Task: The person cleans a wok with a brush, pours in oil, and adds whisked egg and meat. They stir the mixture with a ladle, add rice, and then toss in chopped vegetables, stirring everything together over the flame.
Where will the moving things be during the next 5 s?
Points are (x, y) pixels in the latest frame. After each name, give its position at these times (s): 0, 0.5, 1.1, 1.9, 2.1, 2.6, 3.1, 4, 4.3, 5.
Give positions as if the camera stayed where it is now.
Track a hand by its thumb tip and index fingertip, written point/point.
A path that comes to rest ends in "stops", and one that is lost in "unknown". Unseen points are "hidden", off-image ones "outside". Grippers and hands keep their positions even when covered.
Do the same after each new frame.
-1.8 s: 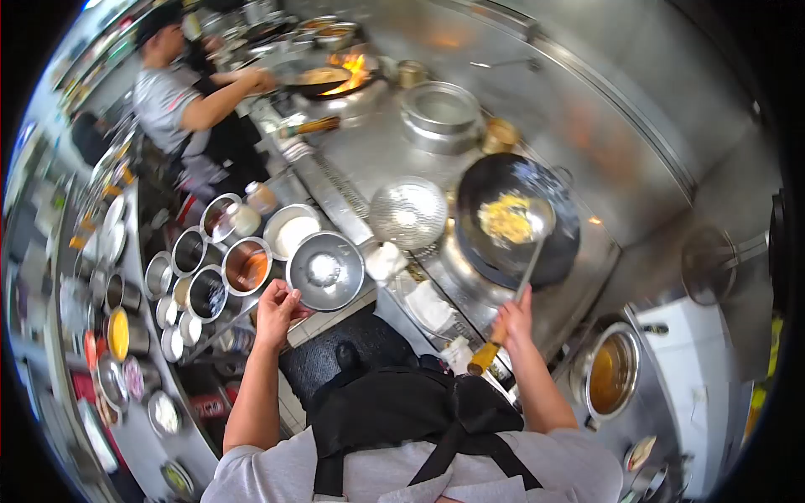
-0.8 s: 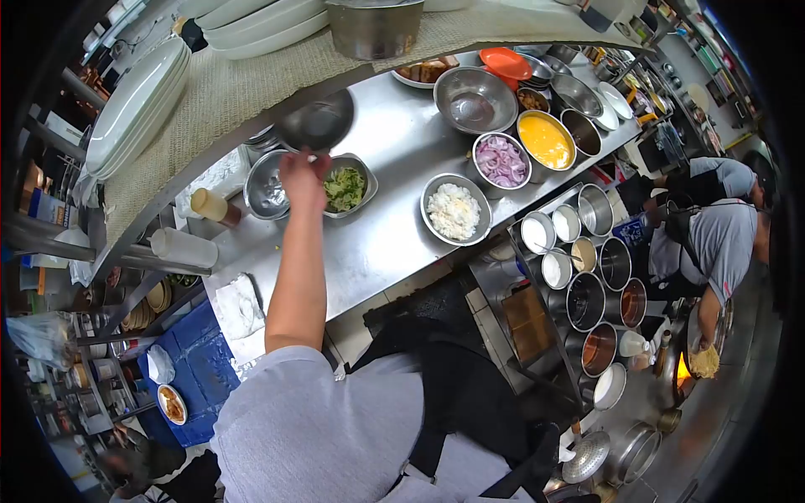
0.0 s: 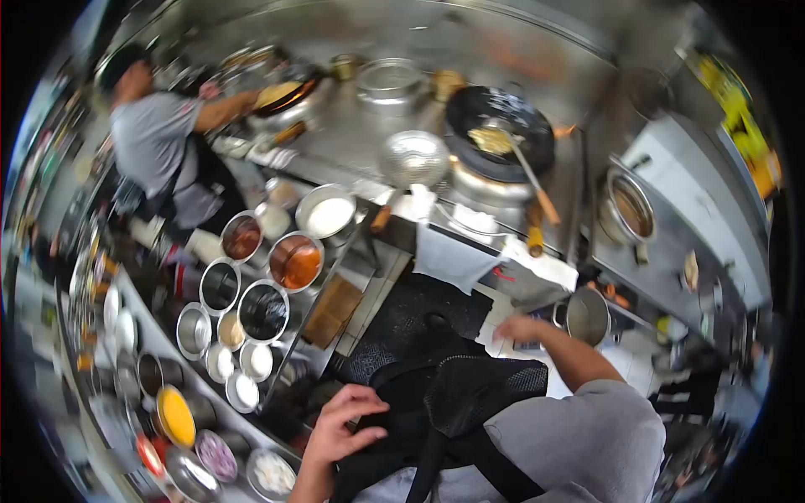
black wok: (499, 133) (499, 133) (499, 133) (499, 133) (499, 133) (499, 133) (498, 132) (499, 138) (494, 149) (496, 132)
steel ladle with wooden handle: (526, 166) (558, 136) (563, 98) (510, 47) (508, 54) (556, 83) (556, 80) (556, 51) (545, 54) (492, 29)
left hand: (384, 429)/(383, 407) (540, 292)/(549, 289) (542, 193)/(542, 199) (406, 145)/(412, 146) (423, 151)/(428, 152) (489, 162)/(492, 162) (505, 150)/(508, 146) (518, 151)/(509, 150) (501, 183)/(492, 183) (494, 161)/(499, 146)
right hand: (499, 332)/(496, 332) (545, 204)/(546, 179) (544, 178)/(546, 158) (544, 179)/(542, 151) (546, 179)/(540, 151) (558, 189)/(553, 161) (556, 189)/(551, 163) (606, 200)/(593, 176) (570, 195)/(567, 166) (527, 143)/(532, 140)

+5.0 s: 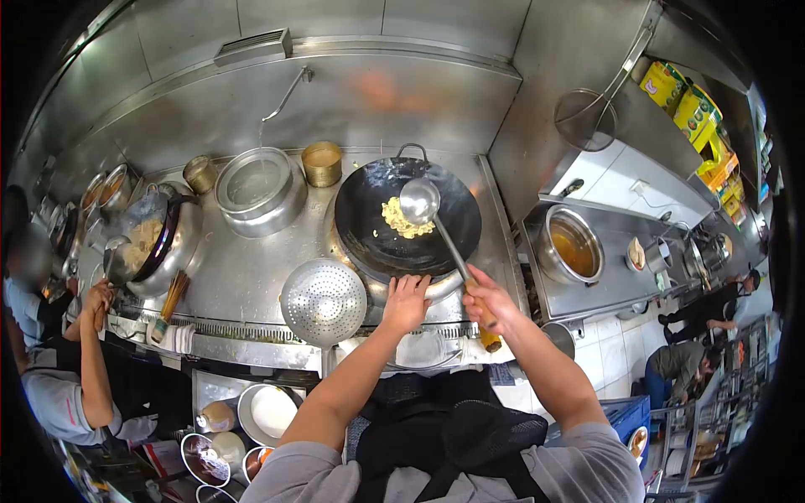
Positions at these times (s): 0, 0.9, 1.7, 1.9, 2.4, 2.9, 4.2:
steel ladle with wooden handle: (453, 250) (459, 258) (465, 275) (460, 283) (468, 302) (494, 266) (456, 250)
steel rice bowl: hidden hidden outside outside outside (400, 332) (275, 484)
left hand: (428, 299)/(427, 276) (405, 361)/(403, 339) outside outside outside (391, 364)/(381, 353) outside
right hand: (472, 287)/(471, 263) (483, 301)/(478, 274) (478, 310)/(475, 294) (466, 324)/(469, 316) (476, 345)/(477, 336) (521, 325)/(517, 297) (480, 289)/(470, 272)

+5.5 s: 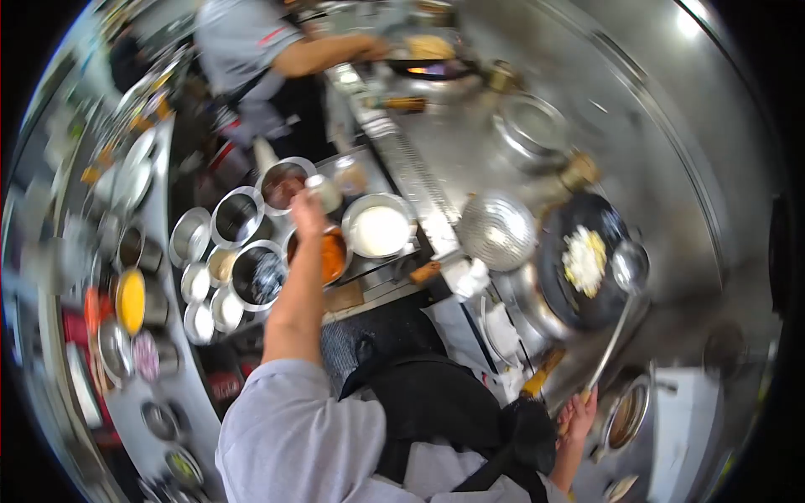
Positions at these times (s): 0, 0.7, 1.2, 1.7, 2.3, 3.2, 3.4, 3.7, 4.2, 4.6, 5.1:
black wok: (584, 260) (584, 260) (584, 260) (584, 260) (584, 260) (584, 260) (584, 260) (584, 260) (584, 260) (591, 261) (580, 289)
steel ladle with wooden handle: (613, 340) (612, 340) (617, 335) (614, 326) (606, 311) (623, 310) (604, 312) (627, 299) (609, 318) (597, 293) (624, 344)
squeeze bottle of dark sauce: (323, 194) (618, 137) (610, 201) (472, 133) (347, 140) (331, 199) stops
left hand: (315, 192)/(308, 191) (639, 189)/(635, 180) (635, 224)/(633, 219) (483, 92)/(477, 92) (308, 96)/(307, 96) (323, 185)/(306, 178) (324, 178)/(297, 176) (439, 130)/(428, 113) (564, 277)/(573, 271) (576, 299)/(570, 295) (566, 345)/(557, 334)
right hand: (577, 394)/(594, 379) (587, 397)/(596, 376) (596, 385)/(604, 363) (588, 376)/(600, 361) (590, 355)/(602, 339) (604, 351)/(616, 336) (589, 357)/(597, 342) (603, 352)/(617, 333) (597, 362)/(608, 347) (581, 347)/(600, 324) (615, 416)/(632, 384)

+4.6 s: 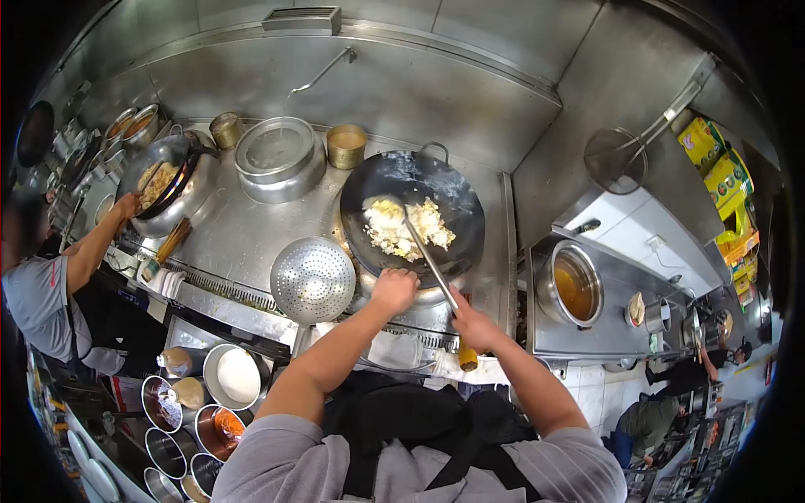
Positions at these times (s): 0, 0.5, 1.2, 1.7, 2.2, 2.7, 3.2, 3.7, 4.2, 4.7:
black wok: (413, 218) (413, 273) (419, 225) (405, 212) (405, 212) (405, 212) (414, 218) (416, 235) (405, 248) (414, 218)
steel ladle with wooden handle: (430, 262) (495, 286) (474, 273) (471, 176) (424, 180) (445, 185) (453, 196) (461, 195) (456, 186) (454, 186)
small white cloth: (322, 334) (322, 334) (322, 334) (322, 334) (322, 334) (331, 337) (401, 283) (389, 312) (378, 331) (358, 302)
left hand: (419, 280)/(411, 280) (437, 346)/(420, 343) (428, 290)/(421, 284) (308, 381)/(310, 371) (325, 362)/(315, 346) (346, 337)/(328, 320) (411, 271)/(410, 273) (396, 307)/(393, 299) (389, 315)/(387, 302) (364, 297)/(358, 288)
right hand: (460, 318)/(460, 281) (549, 345)/(538, 307) (523, 307)/(504, 302) (478, 109)/(489, 111) (424, 124)/(438, 130) (456, 133)/(468, 141) (469, 139)/(477, 149) (488, 135)/(496, 144) (481, 110)/(486, 123) (463, 125)/(473, 136)

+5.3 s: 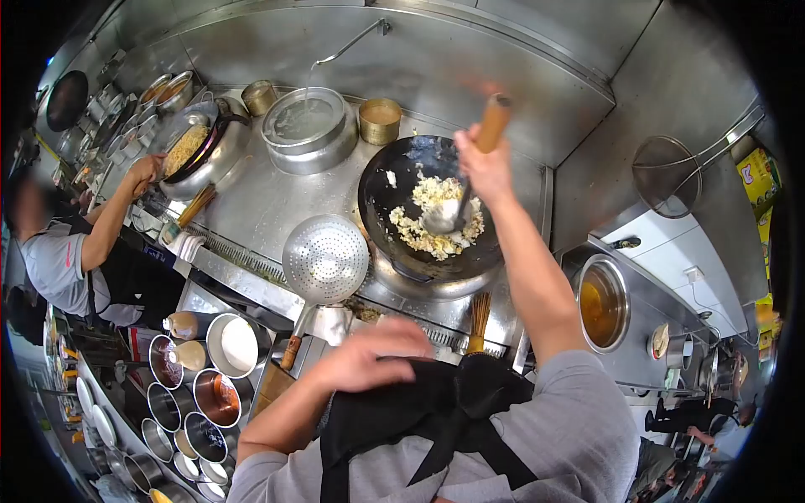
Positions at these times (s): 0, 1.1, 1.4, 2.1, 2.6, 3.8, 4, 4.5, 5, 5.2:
black wok: (431, 207) (431, 207) (439, 206) (445, 210) (454, 237) (438, 206) stops
steel ladle with wooden handle: (467, 189) (501, 197) (522, 194) (467, 185) (600, 242) (489, 176) (496, 180) (484, 195) (453, 195) (446, 211)
left hand: (402, 372)/(415, 351) (391, 313)/(401, 302) (431, 280)/(429, 275) (429, 285)/(417, 283) (432, 306)/(419, 302) (429, 280)/(419, 275) stops
right hand: (458, 135)/(472, 148) (547, 141)/(548, 151) (560, 146)/(559, 157) (464, 159)/(469, 174) (649, 219)/(640, 233) (503, 114)/(511, 125) (508, 131)/(514, 141) (479, 151)/(488, 164) (443, 146)/(455, 163) (454, 177)/(466, 196)

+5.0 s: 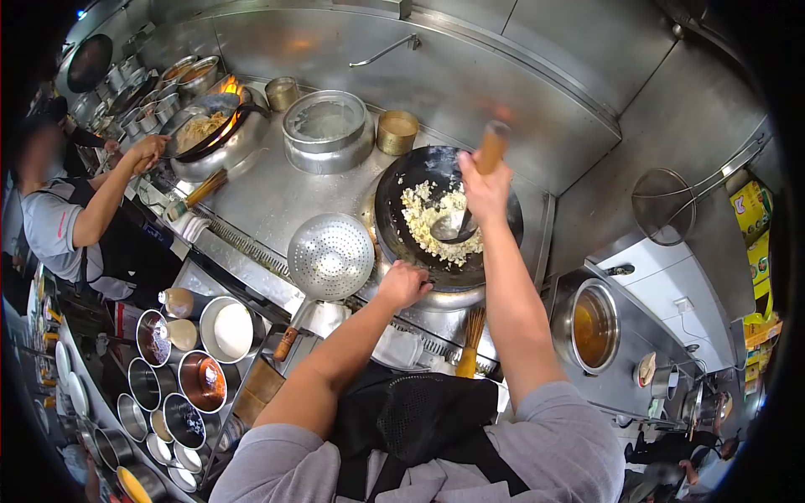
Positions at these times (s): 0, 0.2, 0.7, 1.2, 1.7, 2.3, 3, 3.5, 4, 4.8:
black wok: (448, 218) (448, 216) (423, 264) (425, 247) (434, 239) (445, 213) (449, 218) (457, 218) stops
steel ladle with wooden handle: (470, 201) (463, 214) (545, 218) (509, 207) (507, 207) (488, 198) (494, 198) (486, 214) (523, 227) (546, 214)
left hand: (429, 282)/(421, 278) (429, 285)/(421, 280) (443, 326)/(424, 321) (434, 312)/(416, 310) (438, 303)/(421, 303) (439, 288)/(425, 287) (441, 287)/(426, 285) (420, 315)/(433, 279) stops
right hand: (467, 156)/(475, 172) (474, 184)/(483, 203) (618, 124)/(617, 140) (546, 125)/(550, 141) (535, 137)/(537, 155) (511, 142)/(516, 155) (492, 150)/(498, 169) (509, 177)/(512, 194) (532, 178)/(533, 196) (585, 167)/(582, 177)

